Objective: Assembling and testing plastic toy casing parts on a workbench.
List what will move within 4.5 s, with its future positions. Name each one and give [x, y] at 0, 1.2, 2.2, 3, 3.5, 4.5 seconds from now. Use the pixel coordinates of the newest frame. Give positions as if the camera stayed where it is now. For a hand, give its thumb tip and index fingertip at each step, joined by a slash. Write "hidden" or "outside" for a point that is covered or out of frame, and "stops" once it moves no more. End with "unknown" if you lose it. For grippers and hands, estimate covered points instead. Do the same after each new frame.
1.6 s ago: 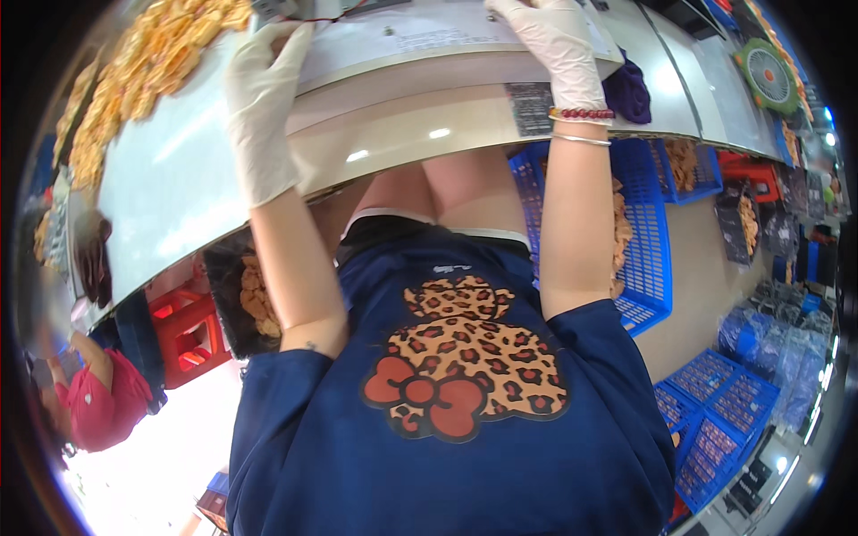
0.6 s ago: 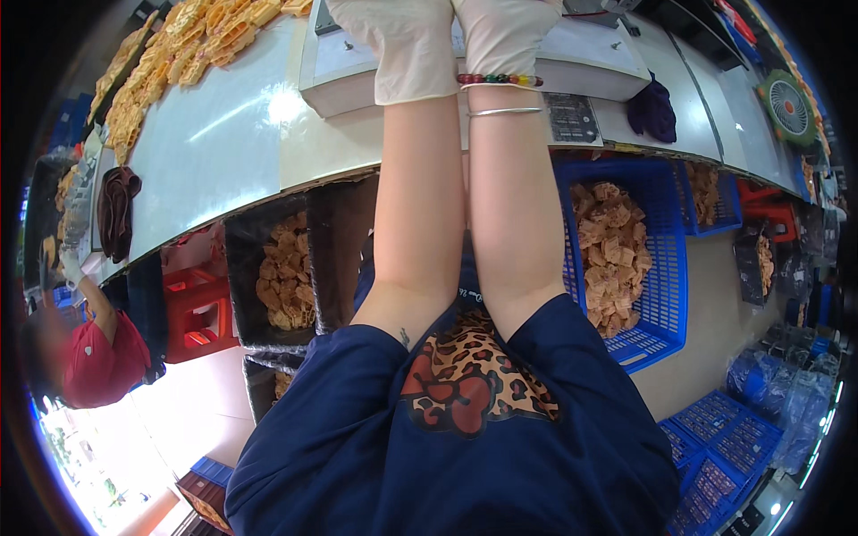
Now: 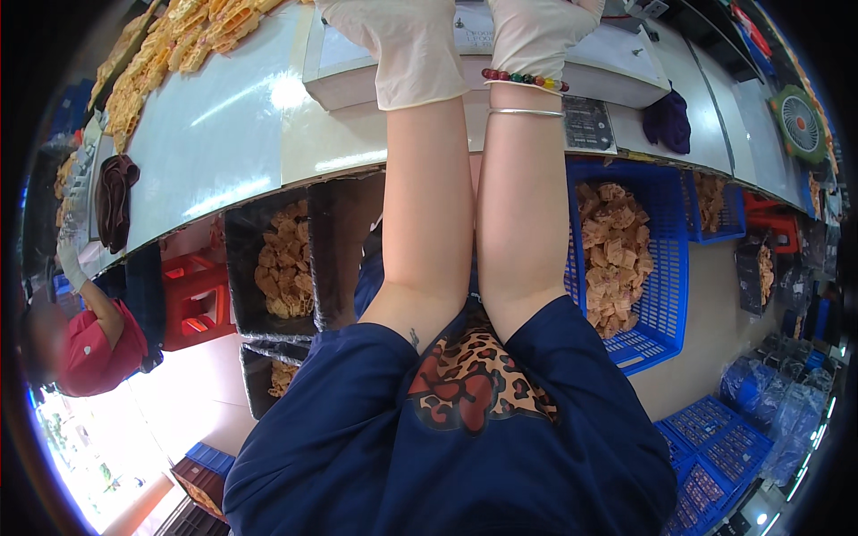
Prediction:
left hand: outside [356, 54]/[350, 50] [345, 61]/[337, 56] [455, 38]/[444, 37] [362, 53]/[351, 51] [362, 50]/[353, 51]
right hand: outside [627, 54]/[633, 48] [637, 63]/[640, 62] [557, 45]/[560, 39] [590, 40]/[586, 33] [590, 39]/[585, 36]

